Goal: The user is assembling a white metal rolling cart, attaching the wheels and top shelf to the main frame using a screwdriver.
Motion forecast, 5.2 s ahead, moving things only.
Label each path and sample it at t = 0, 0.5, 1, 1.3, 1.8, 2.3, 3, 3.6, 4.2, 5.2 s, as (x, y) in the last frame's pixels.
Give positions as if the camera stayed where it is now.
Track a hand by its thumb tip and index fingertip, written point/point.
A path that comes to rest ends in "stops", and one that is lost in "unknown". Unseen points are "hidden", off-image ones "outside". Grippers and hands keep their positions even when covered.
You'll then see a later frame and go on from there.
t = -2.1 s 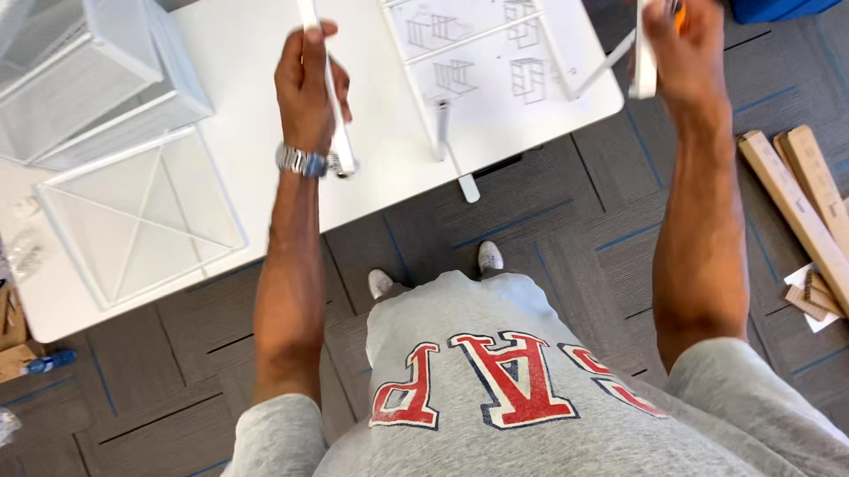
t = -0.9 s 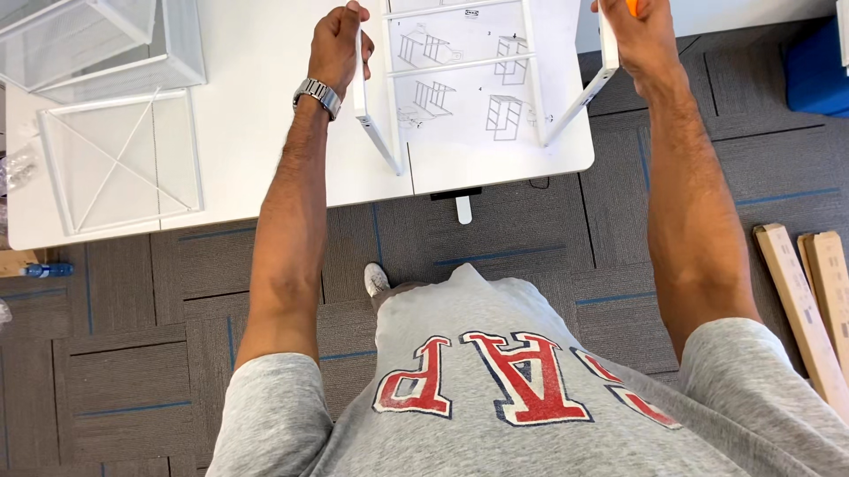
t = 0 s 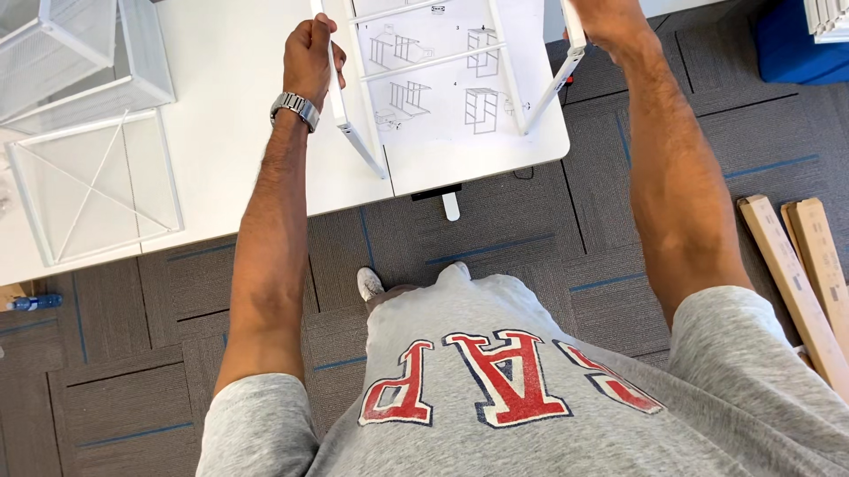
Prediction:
orange-handled screwdriver: (587, 25) (586, 49) (582, 9) (562, 36) (581, 34) hidden hidden (584, 2) (626, 9) (325, 188)
left hand: (319, 13)/(336, 35) (320, 16)/(337, 38) (321, 14)/(337, 38) (323, 15)/(338, 36) (328, 26)/(340, 44) (329, 25)/(341, 45) (346, 33)/(345, 44) (347, 39)/(345, 47) (248, 151)/(257, 161) (296, 182)/(296, 174)
right hand: (554, 1)/(569, 4) outside/(572, 10) outside/(563, 28) outside/(551, 2) outside/(550, 2) outside/(558, 5) outside/(551, 8) outside/(562, 2) outside (323, 196)/(327, 188)

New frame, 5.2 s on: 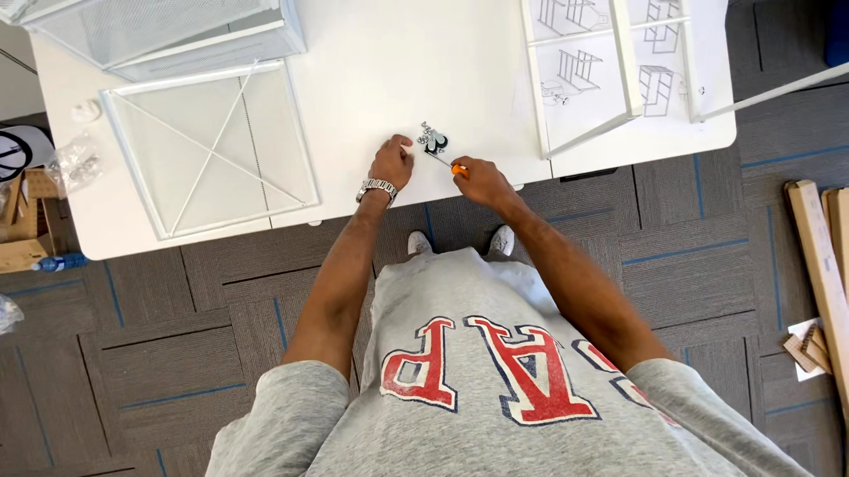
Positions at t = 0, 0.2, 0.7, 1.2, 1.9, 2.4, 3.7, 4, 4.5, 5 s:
white metal cart frame: (630, 40) (630, 40) (630, 40) (630, 40) (630, 40) (630, 40) (630, 40) outside stops
orange-handled screwdriver: (456, 168) (458, 165) (452, 173) (447, 173) (448, 171) (461, 179) outside outside outside outside
small silver screw: hidden hidden (412, 147) (411, 151) (412, 150) (431, 154) outside outside outside outside
left hand: (409, 156)/(409, 147) (411, 157)/(416, 139) (409, 154)/(414, 146) (408, 154)/(410, 151) (410, 156)/(414, 147) (403, 155)/(403, 139) (776, 92)/(802, 46) outside/(831, 13) outside outside
right hand: (457, 177)/(454, 167) (457, 174)/(456, 166) (451, 182)/(449, 172) (448, 180)/(447, 171) (451, 175)/(446, 170) (466, 183)/(461, 177) outside outside outside outside

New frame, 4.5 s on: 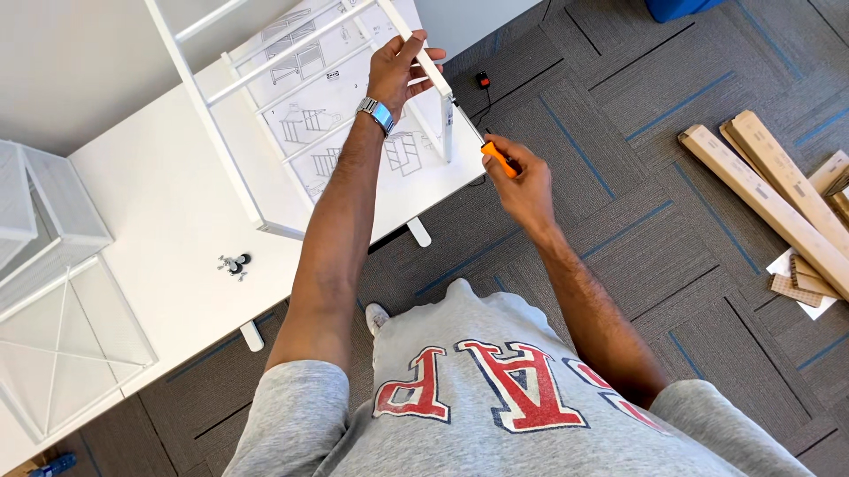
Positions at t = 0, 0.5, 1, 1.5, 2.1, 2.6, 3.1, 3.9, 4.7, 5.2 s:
left hand: (424, 34)/(427, 40) (426, 37)/(426, 43) (423, 37)/(423, 48) (426, 37)/(427, 47) (426, 38)/(428, 46) (426, 38)/(427, 47) (426, 37)/(423, 51) (424, 46)/(411, 30) stops
right hand: (487, 160)/(485, 140) (479, 153)/(482, 132) (484, 147)/(488, 135) (481, 158)/(491, 141) (485, 167)/(495, 150) (483, 165)/(491, 150) (479, 163)/(487, 155) (484, 164)/(493, 153) (493, 154)/(476, 161) (503, 148)/(487, 155)

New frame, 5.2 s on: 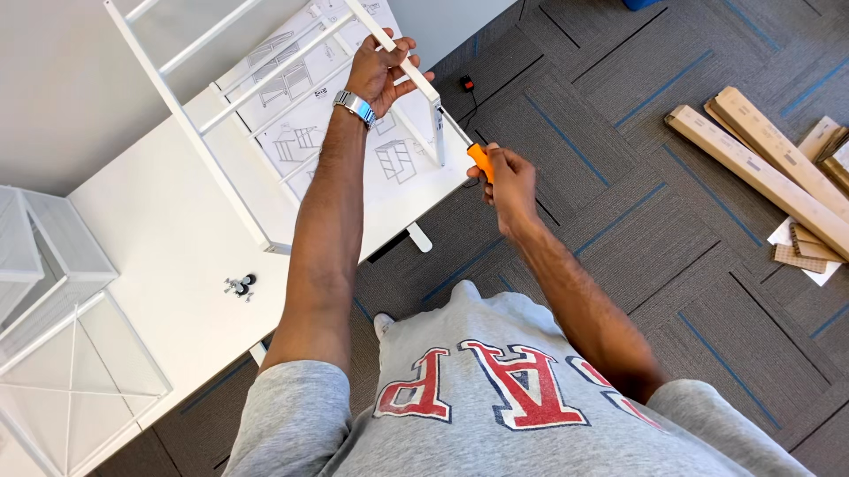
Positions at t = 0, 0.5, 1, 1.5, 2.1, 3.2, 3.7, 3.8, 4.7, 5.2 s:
left hand: (409, 52)/(391, 39) (408, 45)/(391, 38) (408, 46)/(391, 39) (407, 44)/(391, 38) (408, 46)/(390, 38) (410, 47)/(391, 39) (409, 46)/(391, 38) (411, 48)/(392, 38) (396, 32)/(392, 36) (395, 42)/(391, 35)
right hand: (491, 142)/(476, 151) (491, 140)/(482, 142) (486, 147)/(492, 142) (474, 155)/(485, 142) (482, 148)/(489, 137) (478, 145)/(461, 159) (479, 132)/(477, 128) (481, 138)/(468, 151) (474, 140)/(481, 128) (479, 135)/(461, 152)

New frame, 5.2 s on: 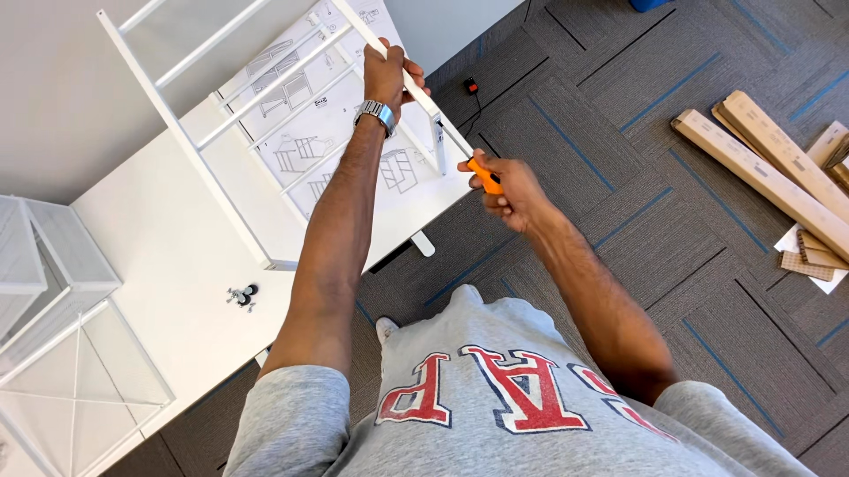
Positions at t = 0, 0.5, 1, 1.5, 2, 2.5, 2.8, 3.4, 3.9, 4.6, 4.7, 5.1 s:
white metal cart frame: (296, 122) (294, 119) (293, 120) (297, 117) (296, 114) (294, 113) (291, 113) (292, 113) (291, 113) (298, 116) (300, 117) (324, 146)
left hand: (395, 54)/(391, 46) (394, 52)/(389, 45) (393, 54)/(389, 47) (393, 55)/(389, 46) (394, 54)/(389, 46) (392, 55)/(388, 48) (393, 54)/(388, 46) (392, 54)/(387, 45) (392, 53)/(387, 47) (393, 49)/(393, 49) (395, 52)/(393, 58) (376, 104)/(381, 112)
right hand: (478, 151)/(460, 168) (469, 153)/(480, 145) (473, 155)/(461, 166) (468, 156)/(469, 149) (455, 166)/(467, 161) (466, 152)/(469, 148) (473, 156)/(458, 163) (466, 155)/(472, 153) (465, 156)/(465, 156) (465, 159)/(471, 147) (465, 157)/(471, 145) (459, 163)/(462, 153)

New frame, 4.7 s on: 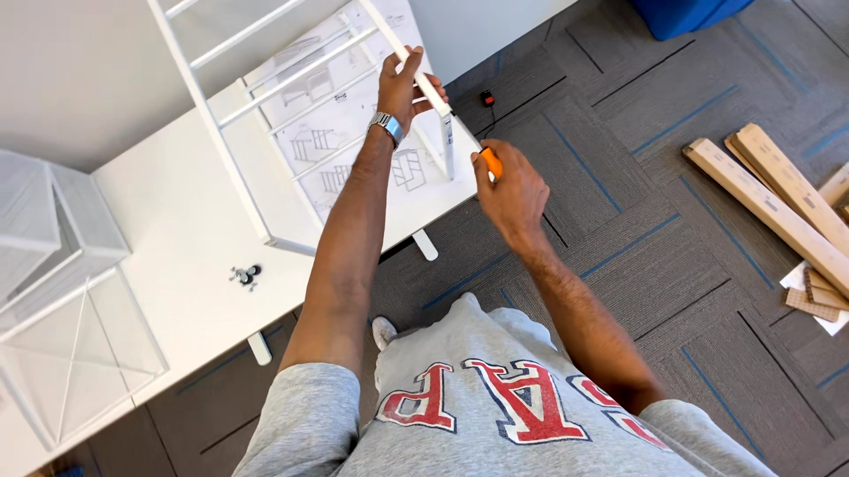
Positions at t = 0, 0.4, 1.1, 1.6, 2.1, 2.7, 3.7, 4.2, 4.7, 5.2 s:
white metal cart frame: (321, 106) (341, 136) (341, 136) (341, 136) (341, 136) (341, 136) (341, 136) (341, 136) (352, 143) (352, 144)
orange-handled screwdriver: (486, 154) (481, 158) (332, 284) (313, 293) (314, 294) (310, 293) (307, 292) (344, 287) (345, 290) (328, 282)
small silver screw: hidden hidden hidden hidden (286, 276) (287, 278) (274, 274) (307, 244) (308, 245) (288, 242)
small silver screw: hidden hidden (263, 278) (270, 278) (277, 278) (277, 280) (261, 278) (292, 253) (296, 255) (276, 252)
left hand: (418, 50)/(415, 56) (395, 99)/(398, 108) (286, 303)/(291, 316) (273, 289)/(282, 278) (288, 284)/(290, 275) (286, 280)/(286, 278) (274, 279)/(271, 256) (218, 180)/(273, 174) (261, 165)/(269, 164) (266, 170)/(269, 165)
right hand: (476, 155)/(482, 144) (469, 159)/(473, 150) (330, 290)/(324, 282) (312, 301)/(316, 292) (313, 303)/(318, 293) (310, 302)/(313, 292) (306, 299)/(304, 286) (339, 300)/(337, 278) (340, 301)/(342, 276) (321, 293)/(324, 272)

